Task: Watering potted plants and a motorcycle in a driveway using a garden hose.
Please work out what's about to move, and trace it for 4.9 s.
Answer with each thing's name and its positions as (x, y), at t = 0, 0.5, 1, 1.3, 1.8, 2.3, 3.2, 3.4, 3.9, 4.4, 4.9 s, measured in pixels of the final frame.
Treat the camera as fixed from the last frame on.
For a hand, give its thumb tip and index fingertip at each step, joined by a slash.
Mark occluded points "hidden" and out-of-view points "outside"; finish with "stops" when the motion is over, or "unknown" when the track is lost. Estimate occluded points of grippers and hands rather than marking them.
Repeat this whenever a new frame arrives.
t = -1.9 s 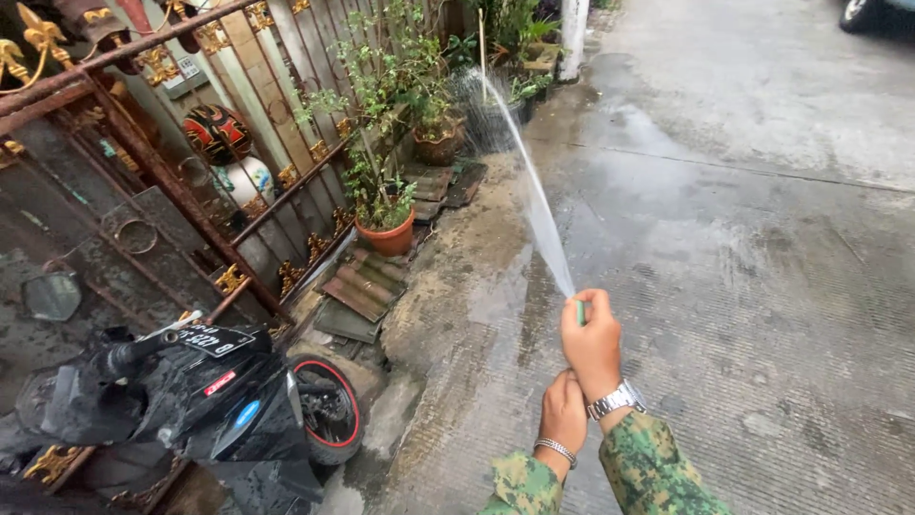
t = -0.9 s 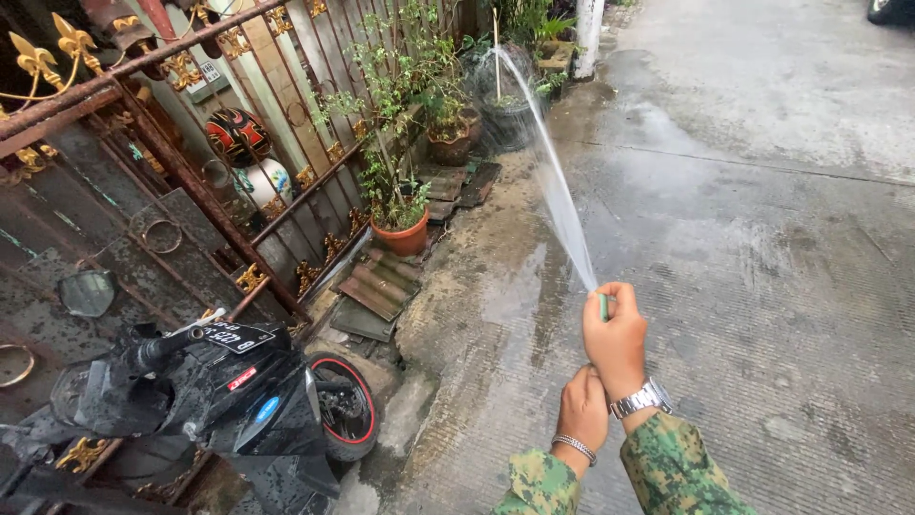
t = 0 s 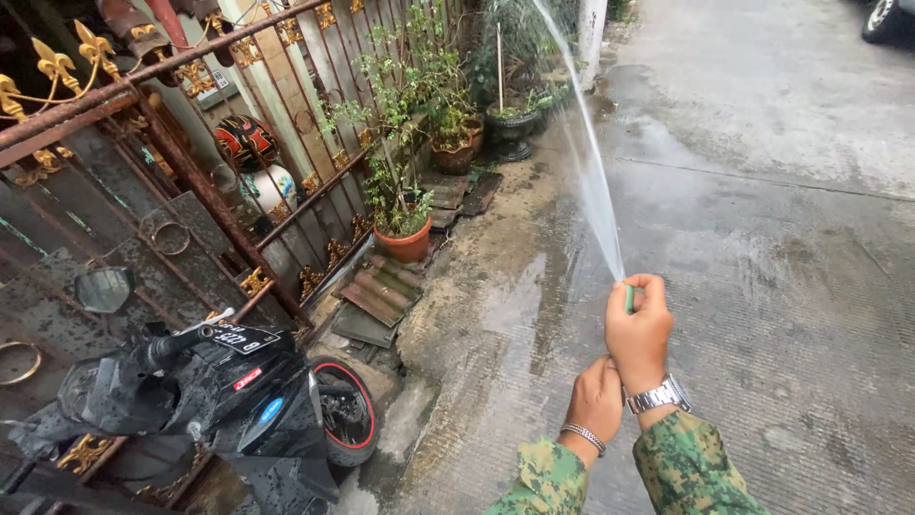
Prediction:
green garden hose: (629, 298) (630, 292) (633, 274) (633, 269) (632, 265) (632, 262) (631, 261) (632, 261) (628, 265) (636, 286) (646, 285)
left hand: (611, 358)/(622, 374) (610, 353)/(621, 368) (611, 335)/(619, 350) (613, 331)/(621, 347) (612, 326)/(621, 342) (612, 324)/(619, 343) (609, 322)/(618, 342) (611, 322)/(619, 340) (608, 328)/(619, 346) (617, 349)/(630, 367) (623, 348)/(633, 369)
right hand: (619, 285)/(627, 286) (620, 280)/(629, 279) (623, 259)/(632, 259) (623, 254)/(632, 255) (622, 248)/(633, 248) (620, 246)/(631, 247) (621, 245)/(631, 246) (621, 244)/(631, 246) (618, 248)/(626, 252) (626, 272)/(633, 274) (636, 270)/(644, 274)

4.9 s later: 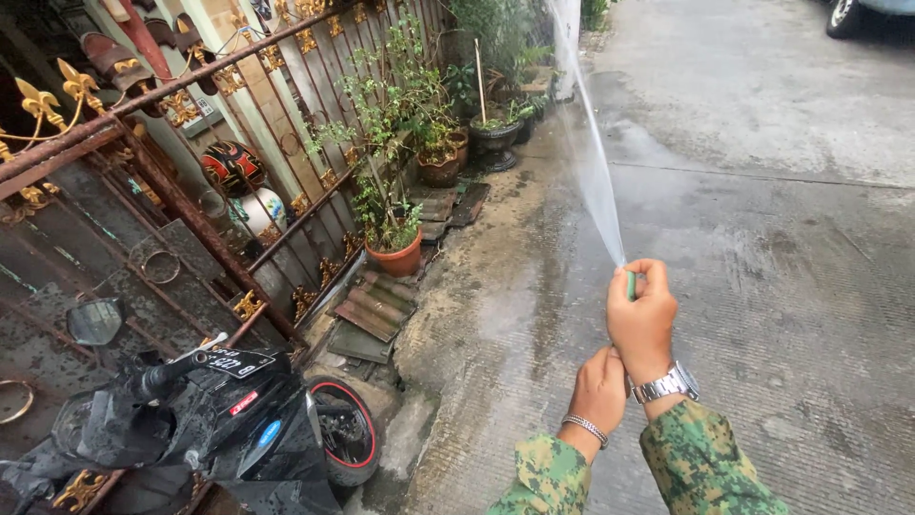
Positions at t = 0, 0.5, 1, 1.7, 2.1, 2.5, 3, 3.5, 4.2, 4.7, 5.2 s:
green garden hose: (631, 285) (635, 283) (629, 306) (636, 329) (639, 335) (645, 343) (642, 350) (642, 348) (654, 358) (647, 358) (646, 359)
left hand: (613, 347)/(623, 368) (617, 344)/(626, 365) (616, 367)/(625, 390) (624, 390)/(637, 410) (626, 397)/(641, 420) (632, 405)/(648, 430) (631, 412)/(646, 433) (632, 412)/(646, 436) (641, 421)/(656, 447) stops
right hand: (620, 270)/(628, 273) (624, 268)/(633, 269) (618, 294)/(625, 296) (625, 316)/(633, 317) (627, 322)/(636, 323) (634, 330)/(641, 332) (632, 337)/(640, 337) (631, 337)/(639, 337) (643, 346)/(651, 349) (636, 346)/(645, 347) (634, 346)/(642, 347)

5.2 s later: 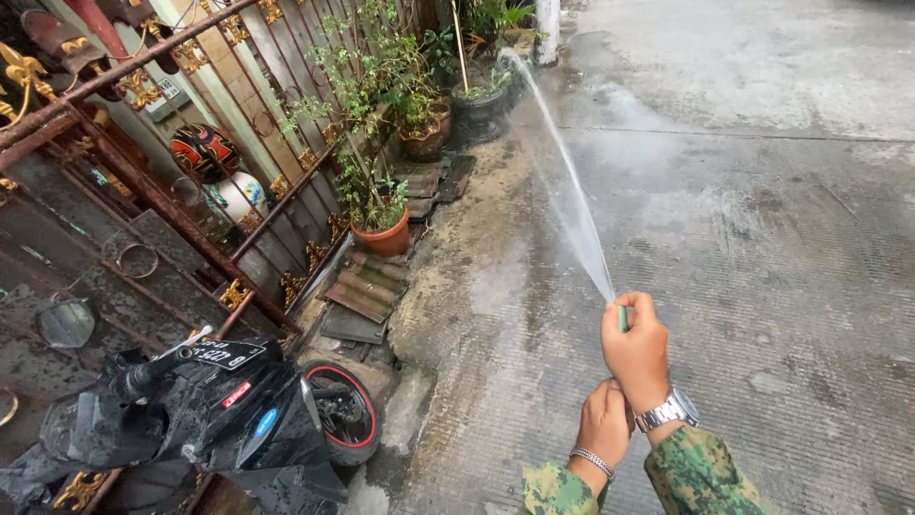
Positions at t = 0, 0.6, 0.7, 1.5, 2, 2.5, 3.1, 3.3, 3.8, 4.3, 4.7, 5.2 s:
green garden hose: (623, 318) (621, 319) (617, 321) (600, 320) (594, 321) (581, 319) (548, 314) (545, 310) (536, 315) (539, 310) (580, 288) (624, 270)
left hand: (614, 378)/(630, 403) (613, 381)/(628, 402) (610, 382)/(626, 404) (599, 381)/(616, 405) (595, 381)/(612, 404) (585, 378)/(600, 402) (555, 372)/(575, 392) (553, 369)/(571, 388) (546, 373)/(567, 391) (546, 369)/(567, 389) (576, 350)/(590, 372) (608, 334)/(617, 357)
right hand: (611, 306)/(619, 306) (609, 307)/(618, 308) (604, 308)/(613, 309) (589, 309)/(597, 309) (582, 309)/(590, 310) (569, 308)/(577, 306) (535, 306)/(544, 302) (530, 300)/(539, 297) (524, 306)/(532, 304) (526, 302)/(532, 297) (568, 276)/(575, 275) (613, 256)/(621, 255)

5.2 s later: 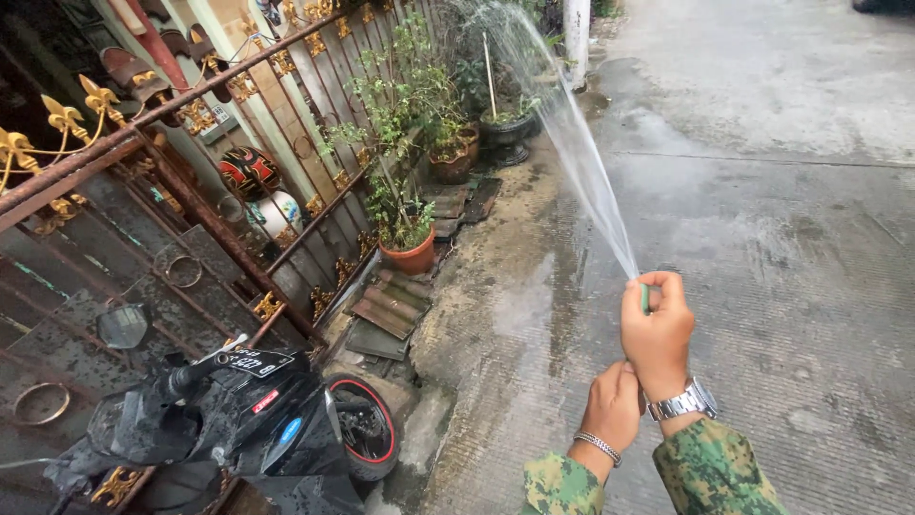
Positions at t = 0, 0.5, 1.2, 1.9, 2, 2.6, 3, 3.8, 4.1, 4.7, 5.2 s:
green garden hose: (645, 298) (641, 292) (624, 294) (598, 301) (591, 303) (563, 311) (580, 284) (579, 194) (572, 181) (553, 158) (541, 155)
left hand: (628, 362)/(637, 387) (623, 356)/(635, 382) (608, 358)/(620, 384) (583, 365)/(598, 391) (577, 368)/(590, 396) (552, 375)/(566, 399) (564, 349)/(580, 372) (559, 266)/(571, 291) (555, 252)/(569, 275) (539, 244)/(544, 236) (532, 224)/(545, 230)
right hand: (634, 283)/(642, 283) (627, 277)/(636, 278) (611, 280)/(620, 280) (583, 286)/(593, 286) (576, 288)/(585, 288) (546, 297)/(555, 297) (565, 270)/(575, 270) (564, 177)/(576, 180) (557, 164)/(567, 166) (540, 147)/(549, 149) (526, 137)/(535, 139)

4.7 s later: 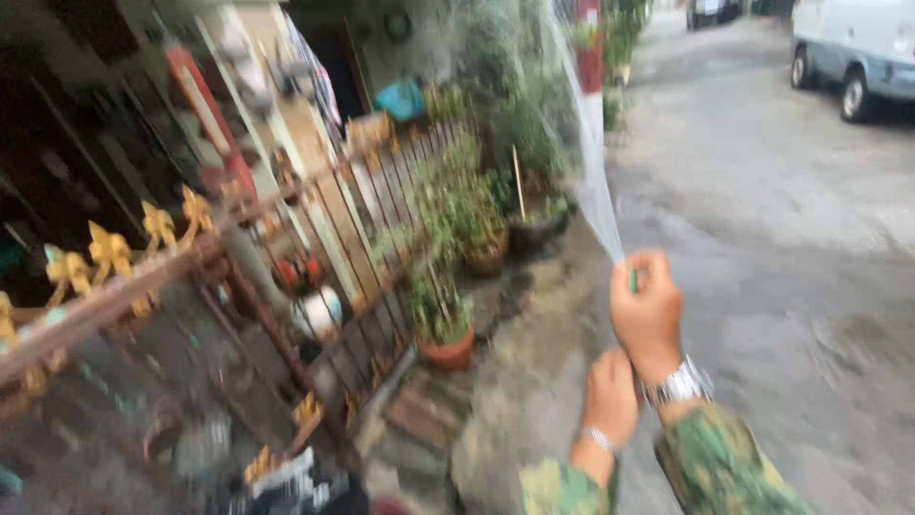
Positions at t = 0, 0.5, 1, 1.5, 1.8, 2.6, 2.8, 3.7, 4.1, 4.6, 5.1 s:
green garden hose: (633, 280) (613, 275) (616, 271) (607, 270) (606, 269) (603, 268) (604, 269) (601, 268) (602, 266) (601, 264) (610, 270)
left hand: (626, 368)/(625, 357) (607, 343)/(619, 348) (607, 333)/(621, 355) (601, 328)/(618, 348) (599, 326)/(616, 347) (599, 327)/(615, 350) (599, 328)/(615, 351) (597, 326)/(617, 346) (598, 324)/(618, 343) (599, 324)/(618, 342) (609, 335)/(628, 346)
right hand: (622, 272)/(631, 273) (600, 259)/(609, 260) (602, 257)/(612, 258) (593, 257)/(602, 258) (592, 255)/(601, 256) (589, 256)/(599, 257) (589, 256)/(598, 258) (586, 256)/(596, 257) (589, 254)/(598, 255) (587, 252)/(595, 254) (595, 257)/(604, 258)

